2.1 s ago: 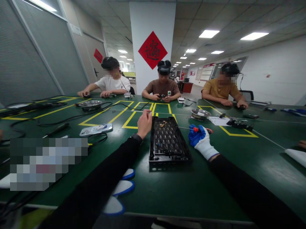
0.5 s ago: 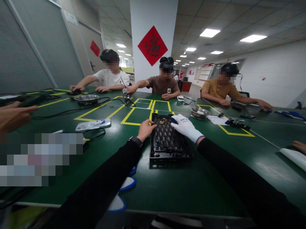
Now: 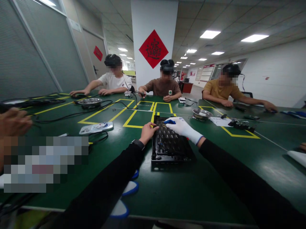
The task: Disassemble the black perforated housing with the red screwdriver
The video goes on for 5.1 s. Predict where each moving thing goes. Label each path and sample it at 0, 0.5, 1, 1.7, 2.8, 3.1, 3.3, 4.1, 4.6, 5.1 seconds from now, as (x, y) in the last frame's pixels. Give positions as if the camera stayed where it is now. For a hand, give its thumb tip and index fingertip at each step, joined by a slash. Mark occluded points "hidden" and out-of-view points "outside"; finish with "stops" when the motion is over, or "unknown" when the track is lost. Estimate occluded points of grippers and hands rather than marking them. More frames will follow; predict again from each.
small gold circuit board: (162, 123) (167, 137) (165, 140) (163, 158) stops
left hand: (158, 127)/(156, 127) (169, 133)/(170, 135) (164, 127)/(166, 126) (158, 128)/(158, 124) stops
right hand: (168, 125)/(165, 123) (174, 138)/(170, 135) (172, 139)/(170, 139) (170, 150)/(167, 151) (170, 154)/(168, 153) stops

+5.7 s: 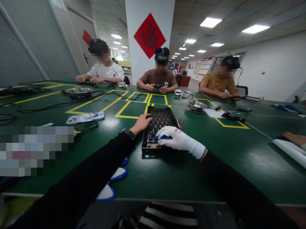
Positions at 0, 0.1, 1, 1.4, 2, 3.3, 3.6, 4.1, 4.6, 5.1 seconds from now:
right hand: (160, 143)/(158, 142) (160, 143)/(158, 142) (160, 143)/(158, 142) (161, 141)/(157, 131) (160, 144)/(159, 142) stops

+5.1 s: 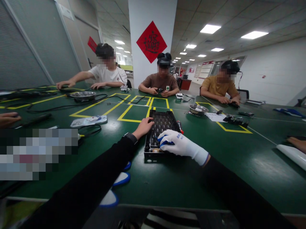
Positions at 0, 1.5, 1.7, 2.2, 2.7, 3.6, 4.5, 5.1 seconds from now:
red screwdriver: (182, 131) (182, 131) (182, 131) (182, 131) (183, 129) (186, 115) (186, 123) (186, 123)
left hand: (153, 122)/(153, 119) (153, 122)/(153, 119) (153, 122)/(153, 119) (153, 122)/(153, 119) (153, 122)/(153, 119) (152, 122)/(152, 119) (156, 124)/(156, 119) (160, 125)/(160, 121)
right hand: (162, 148)/(161, 147) (162, 149)/(161, 147) (163, 148)/(159, 146) (184, 124)/(188, 115) (179, 127)/(183, 127) (182, 115)/(186, 114) (187, 121)/(189, 121) (186, 122)/(188, 120)

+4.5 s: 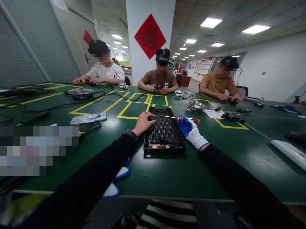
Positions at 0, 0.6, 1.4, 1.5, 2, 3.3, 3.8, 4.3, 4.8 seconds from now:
red screwdriver: (185, 120) (184, 120) (183, 120) (184, 120) (191, 118) hidden (189, 132) stops
left hand: (155, 121)/(155, 116) (159, 122)/(159, 118) (158, 122)/(158, 121) (159, 123)/(158, 121) (158, 122)/(157, 122) (160, 125)/(161, 125) (162, 127)/(161, 126) (161, 125)/(160, 125) (160, 124)/(160, 124)
right hand: (185, 118)/(187, 118) (184, 119)/(186, 117) (183, 118)/(186, 117) (183, 119)/(186, 117) (187, 118)/(189, 114) (163, 124)/(164, 126) (165, 123)/(165, 125) (168, 116)/(169, 121) (163, 123)/(164, 124)

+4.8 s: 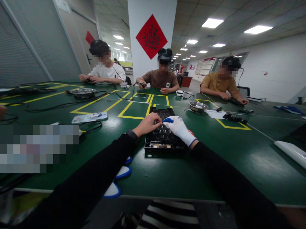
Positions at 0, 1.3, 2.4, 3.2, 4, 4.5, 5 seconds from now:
right hand: (164, 123)/(165, 124) (165, 123)/(165, 124) (164, 123)/(166, 125) (165, 123)/(166, 124) (167, 118)/(166, 117) (169, 114)/(170, 122) (166, 121)/(165, 120)

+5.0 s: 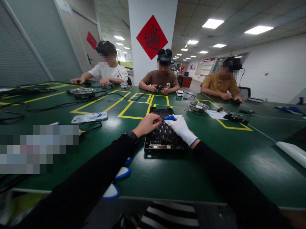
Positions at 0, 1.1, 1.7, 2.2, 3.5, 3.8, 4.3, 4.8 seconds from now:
left hand: (160, 123)/(161, 123) (153, 114)/(153, 114) (151, 118)/(148, 114) (151, 118)/(148, 114) (152, 119)/(151, 116) stops
right hand: (166, 121)/(165, 120) (166, 122)/(167, 123) (154, 140)/(155, 140) (156, 141)/(153, 144) (158, 139)/(152, 144) (157, 140)/(153, 144) (152, 141)/(152, 140) (152, 137)/(152, 137)

